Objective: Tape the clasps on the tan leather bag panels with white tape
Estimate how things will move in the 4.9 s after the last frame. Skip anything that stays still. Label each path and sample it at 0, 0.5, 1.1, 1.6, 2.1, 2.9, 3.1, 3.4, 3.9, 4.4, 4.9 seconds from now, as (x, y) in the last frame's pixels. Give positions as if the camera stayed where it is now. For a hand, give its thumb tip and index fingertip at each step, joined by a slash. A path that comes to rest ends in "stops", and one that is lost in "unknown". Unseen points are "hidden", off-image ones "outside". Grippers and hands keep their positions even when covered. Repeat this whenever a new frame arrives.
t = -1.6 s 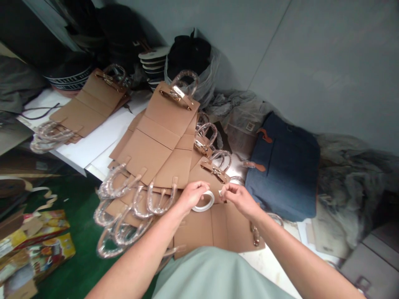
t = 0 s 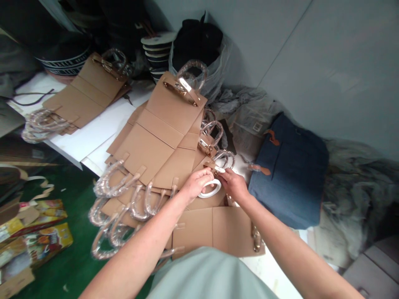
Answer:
white tape roll: (209, 188) (201, 220) (195, 279) outside (155, 278) (222, 267) (215, 253) (212, 239) (209, 228) (201, 235) (200, 235)
tan leather bag panel: (195, 203) (197, 192) (234, 244) (232, 243) (229, 244) (225, 242) stops
left hand: (214, 178)/(213, 183) (208, 209)/(209, 213) (207, 257)/(201, 265) (197, 267)/(194, 266) (163, 270)/(160, 253) (231, 269)/(237, 251) (225, 252)/(216, 219) (220, 239)/(224, 241) (219, 231)/(220, 237) (208, 216)/(210, 220) (208, 215)/(209, 218)
right hand: (218, 177)/(215, 175) (229, 177)/(232, 172) (329, 252)/(308, 235) (347, 286)/(325, 269) (315, 276)/(317, 267) (236, 265)/(234, 270) (230, 253)/(229, 258) (233, 236)/(232, 228) (223, 230)/(223, 234) (227, 195)/(227, 197) (226, 193)/(227, 197)

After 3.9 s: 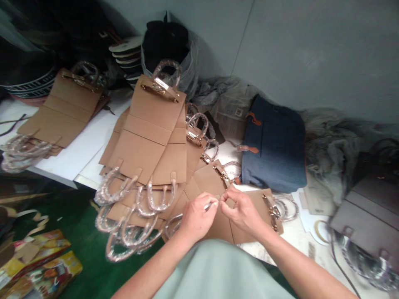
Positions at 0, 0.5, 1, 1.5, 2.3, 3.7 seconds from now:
white tape roll: (209, 205) (206, 217) (205, 217) (205, 217) (206, 218) (206, 239)
left hand: (218, 204)/(220, 209) (209, 199)/(211, 202) (208, 198)/(210, 201) (208, 198)/(210, 202) (208, 199)/(209, 203) (210, 220)/(206, 220)
right hand: (222, 204)/(222, 207) (222, 176)/(223, 179) (221, 176)/(223, 180) (221, 176)/(222, 178) (223, 179)/(223, 181) unknown

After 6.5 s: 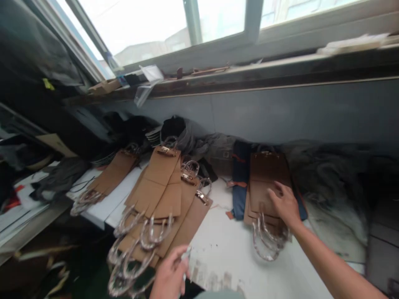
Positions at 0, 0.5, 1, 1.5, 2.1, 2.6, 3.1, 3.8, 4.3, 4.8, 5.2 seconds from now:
white tape roll: (185, 264) (174, 238) (154, 222) (155, 215) (155, 205) (137, 191) (147, 161) (153, 158) (148, 156) stops
left hand: (190, 254)/(189, 251) (181, 238)/(189, 230) (159, 220)/(166, 218) (159, 212)/(162, 213) (156, 203)/(158, 206) (140, 178)/(144, 181) (145, 151)/(147, 153) (148, 151)/(150, 150) (143, 152)/(144, 153) (144, 153)/(145, 153) (146, 153)/(147, 153)
right hand: (267, 190)/(271, 183) (175, 234)/(180, 242) (152, 220)/(156, 225) (167, 205)/(172, 203) (167, 200)/(165, 202) (154, 165)/(157, 168) (155, 151)/(159, 155) (158, 146)/(161, 148) (157, 145)/(160, 147) (158, 145)/(162, 147) (163, 146)/(165, 148)

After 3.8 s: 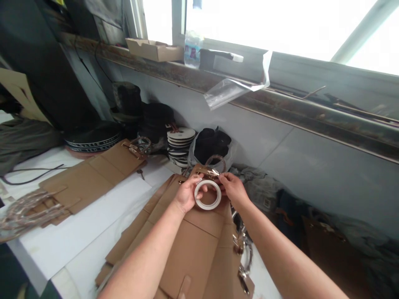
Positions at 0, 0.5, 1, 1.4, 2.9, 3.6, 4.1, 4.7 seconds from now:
white tape roll: (208, 195) (201, 190) (202, 190) (202, 190) hidden outside outside outside
tan leather bag panel: (196, 230) (196, 230) (196, 230) (196, 230) (204, 228) outside (330, 247) (330, 247)
left hand: (201, 179)/(203, 177) (192, 178)/(193, 180) stops
right hand: (218, 176)/(218, 178) (213, 171)/(213, 173) (211, 171)/(211, 173) (213, 172)/(212, 174) (230, 197)/(230, 194) (381, 286)/(378, 279) outside outside

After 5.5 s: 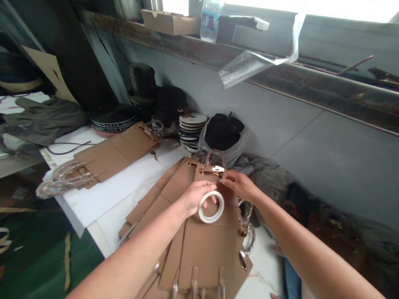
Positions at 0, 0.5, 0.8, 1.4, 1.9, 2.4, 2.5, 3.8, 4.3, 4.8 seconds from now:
white tape roll: (211, 207) (210, 193) (209, 193) (209, 194) (204, 201) (185, 275) (191, 282) outside outside outside
tan leather bag panel: (211, 226) (211, 226) (211, 226) (211, 226) (211, 226) (222, 235) (230, 242) (331, 268) (339, 271) (341, 285)
left hand: (216, 186)/(218, 187) (207, 177)/(207, 174) (206, 177)/(206, 175) (205, 178)/(205, 176) (199, 183)/(202, 181) (188, 246)/(192, 237) (199, 254)/(202, 236) outside/(275, 288) outside/(279, 290) outside
right hand: (224, 180)/(225, 184) (217, 170)/(217, 173) (216, 169)/(216, 172) (216, 173)/(213, 174) (220, 174)/(219, 165) (249, 190)/(243, 184) (262, 199)/(256, 189) (396, 266)/(395, 264) (382, 278)/(382, 273) outside

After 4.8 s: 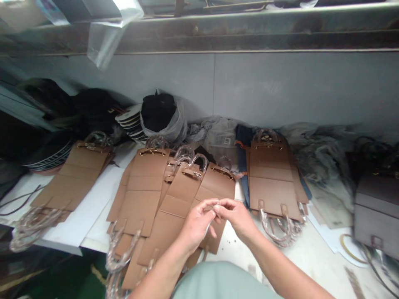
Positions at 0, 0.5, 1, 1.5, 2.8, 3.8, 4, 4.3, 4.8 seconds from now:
white tape roll: (212, 216) (210, 221) (210, 215) (212, 215) (204, 216) stops
left hand: (219, 210)/(218, 201) (218, 216)/(211, 201) (214, 210)/(217, 213) (217, 202)/(216, 206) (208, 202)/(207, 207) stops
right hand: (214, 209)/(214, 212) (217, 214)/(216, 218) (223, 208)/(221, 200) (221, 204)/(221, 206) (222, 169)/(222, 171) (223, 170)/(223, 171) (222, 172)/(220, 172) (224, 173)/(222, 174) (226, 175)/(220, 170)

